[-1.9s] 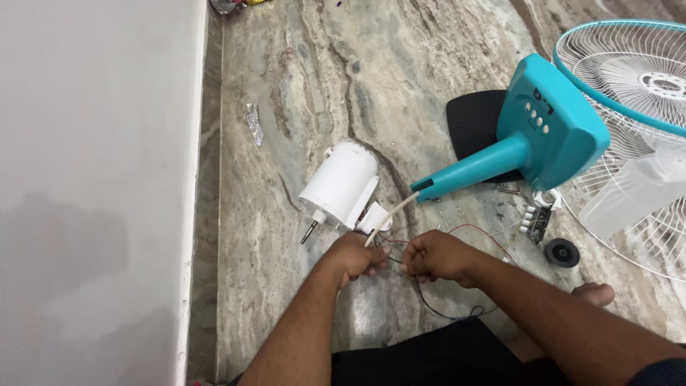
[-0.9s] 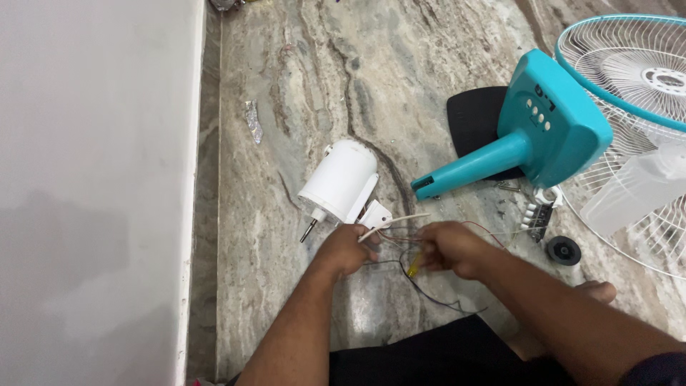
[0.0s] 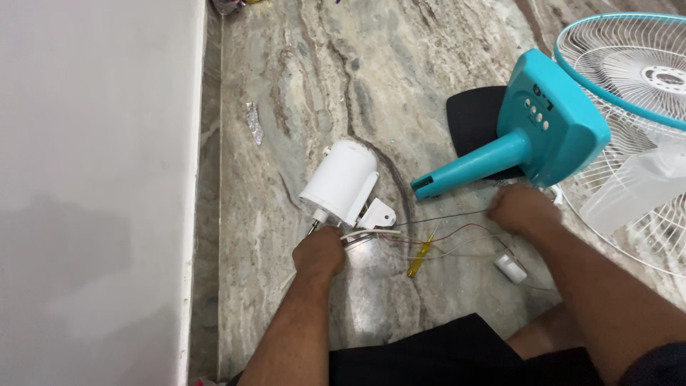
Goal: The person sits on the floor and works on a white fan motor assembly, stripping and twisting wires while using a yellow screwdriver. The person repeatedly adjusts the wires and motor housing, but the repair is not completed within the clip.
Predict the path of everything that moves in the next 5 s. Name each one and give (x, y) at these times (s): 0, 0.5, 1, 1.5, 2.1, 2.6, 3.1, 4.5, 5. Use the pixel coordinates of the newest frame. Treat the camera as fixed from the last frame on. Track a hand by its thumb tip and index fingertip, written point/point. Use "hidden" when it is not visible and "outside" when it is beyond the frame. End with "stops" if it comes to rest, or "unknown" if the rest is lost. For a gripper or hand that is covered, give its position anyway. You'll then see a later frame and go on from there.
white insulating sleeve tube: (345, 236) (373, 238) (370, 226) (353, 234) (339, 234) (347, 232) (355, 237) (360, 235) (362, 237)
thin black motor wire: (429, 220) (415, 292) (410, 273) (402, 275) (403, 243) (398, 277) (401, 292) (397, 292) (396, 294)
left hand: (332, 247)/(338, 243) (376, 250)/(380, 256) (381, 234)/(385, 240) (364, 230)/(373, 235) (348, 241)/(352, 246) (341, 239)/(341, 237) (353, 239)/(357, 238) (353, 237)/(358, 246) (353, 240)/(358, 248)
right hand: (485, 213)/(498, 203) (449, 215)/(452, 210) (406, 275)/(405, 277) (382, 271)/(389, 288) (464, 222)/(459, 223) (457, 210)/(441, 209) (440, 226)/(432, 226) (437, 219)/(429, 221) (432, 220)/(427, 224)

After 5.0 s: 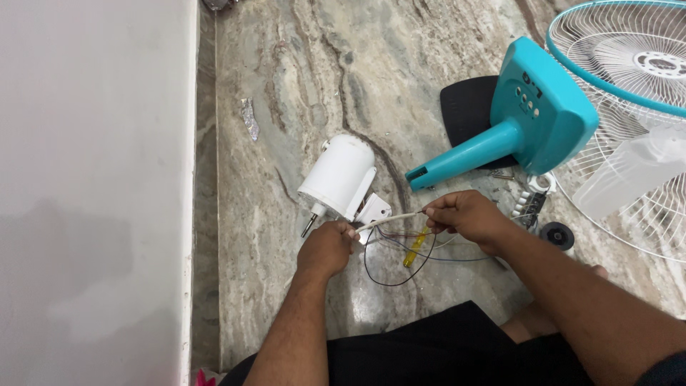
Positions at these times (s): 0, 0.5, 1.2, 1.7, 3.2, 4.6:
white insulating sleeve tube: (359, 229) (363, 237) (355, 207) (344, 203) (356, 200) (344, 187)
thin black motor wire: (394, 285) (401, 296) (422, 260) (429, 251) (423, 253) (407, 273)
left hand: (351, 232)/(355, 240) (363, 239)/(365, 237) (358, 212)/(358, 200) (352, 205)/(351, 192) (356, 204)/(360, 194) (382, 205)/(385, 202)
right hand: (428, 211)/(424, 215) (426, 229)/(424, 211) (427, 198)/(422, 188) (427, 194)/(431, 191) (437, 187)/(438, 180) (409, 204)/(399, 219)

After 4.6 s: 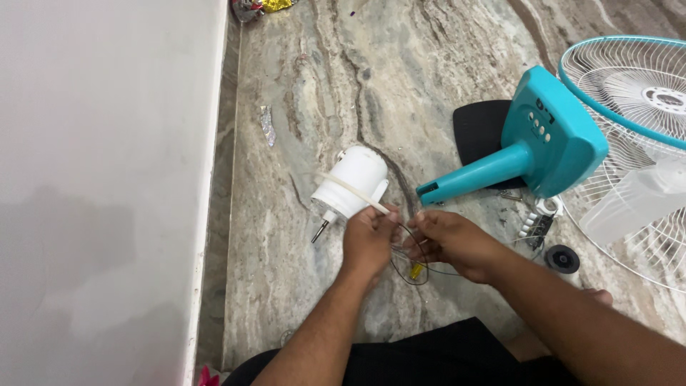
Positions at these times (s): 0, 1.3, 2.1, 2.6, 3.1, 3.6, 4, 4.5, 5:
white insulating sleeve tube: (359, 194) (361, 173) (345, 173) (321, 181) (335, 184) (335, 185) (334, 184) (335, 189) (338, 187)
thin black motor wire: (415, 283) (427, 275) (429, 269) (430, 268) (427, 267) (425, 263) (425, 261) (419, 256) (413, 253)
left hand: (396, 214)/(398, 212) (388, 207)/(397, 202) (397, 214)/(396, 211) (387, 212)/(383, 209) (394, 217)/(390, 212) (397, 215)/(393, 212) (400, 219)/(396, 214) stops
right hand: (421, 215)/(410, 229) (406, 234)/(406, 240) (412, 229)/(416, 234) (417, 232)/(416, 239) (414, 238)/(417, 244) (412, 235)/(412, 228) (414, 230)/(420, 237) (415, 233)/(420, 240) (411, 234)/(410, 237)

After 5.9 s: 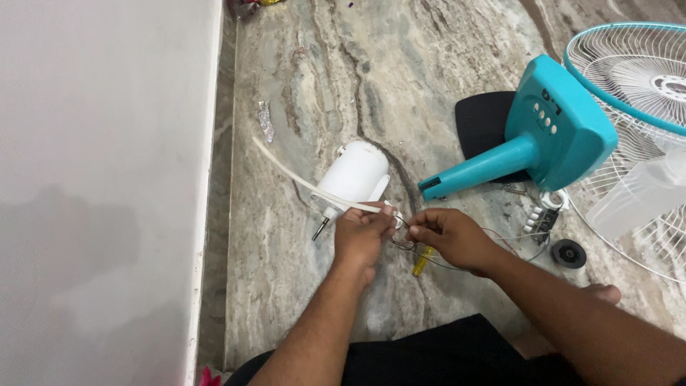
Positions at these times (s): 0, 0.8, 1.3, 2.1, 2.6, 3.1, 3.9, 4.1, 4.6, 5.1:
white insulating sleeve tube: (317, 191) (332, 190) (332, 193) (330, 193) (335, 191) (342, 192) (348, 189) (338, 189) (343, 186) (344, 181)
left hand: (391, 210)/(388, 207) (402, 217)/(399, 216) (401, 214)/(400, 215) (403, 218)/(404, 222) (406, 221)/(405, 225) (392, 208)/(395, 210) (363, 196)/(366, 193) (355, 194)/(357, 191) (371, 201)/(366, 191) (373, 203)/(368, 190)

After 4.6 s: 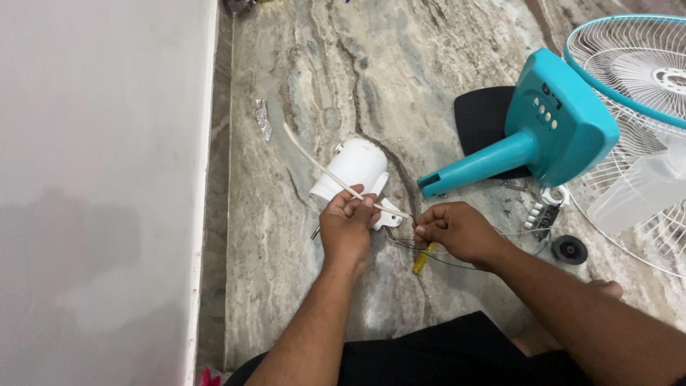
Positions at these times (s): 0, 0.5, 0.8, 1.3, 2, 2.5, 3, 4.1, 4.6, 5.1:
white insulating sleeve tube: (341, 183) (342, 179) (346, 186) (343, 180) (342, 180) (341, 185) (339, 184) (341, 203) (338, 202) (343, 208)
left hand: (370, 199)/(364, 188) (372, 200)/(367, 187) (373, 203)/(368, 192) (373, 202)/(366, 189) (375, 203)/(369, 192) (374, 204)/(370, 196) (373, 204)/(373, 196) (325, 190)/(328, 184) (306, 185)/(311, 184) (279, 183)/(284, 183)
right hand: (421, 231)/(418, 233) (412, 232)/(415, 239) (414, 228)/(414, 234) (419, 227)/(417, 229) (415, 230)/(415, 238) (418, 225)/(413, 219) (415, 227)/(411, 219) (419, 229)/(419, 235) (420, 229)/(418, 235) (425, 227)/(424, 233)

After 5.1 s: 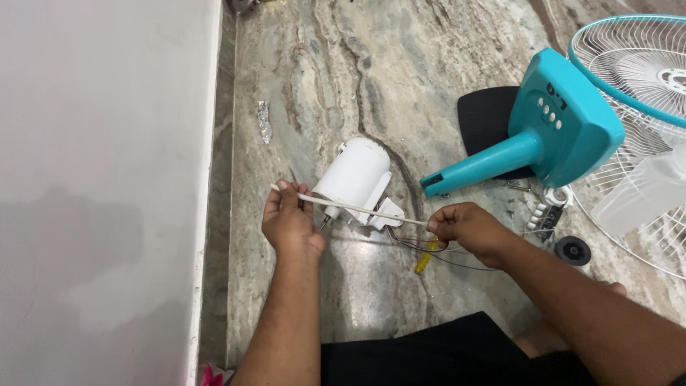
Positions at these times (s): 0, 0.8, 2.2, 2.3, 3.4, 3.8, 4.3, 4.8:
white insulating sleeve tube: (347, 207) (353, 195) (343, 190) (342, 191) (351, 183) (340, 190) (330, 218) (330, 217)
thin black motor wire: (430, 249) (430, 248) (426, 247) (427, 247) (418, 243) (421, 243) (417, 240) (419, 235)
left hand: (284, 182)/(288, 182) (334, 184)/(335, 179) (354, 191)/(353, 186) (353, 191)/(353, 187) (405, 212)/(399, 204) (400, 210)/(389, 204) stops
right hand: (429, 227)/(428, 233) (430, 225)/(430, 230) (423, 229)/(422, 228) (424, 230)/(429, 222) (417, 244)/(411, 241) (421, 230)/(420, 230) (420, 225)/(418, 226) (420, 225)/(419, 215)

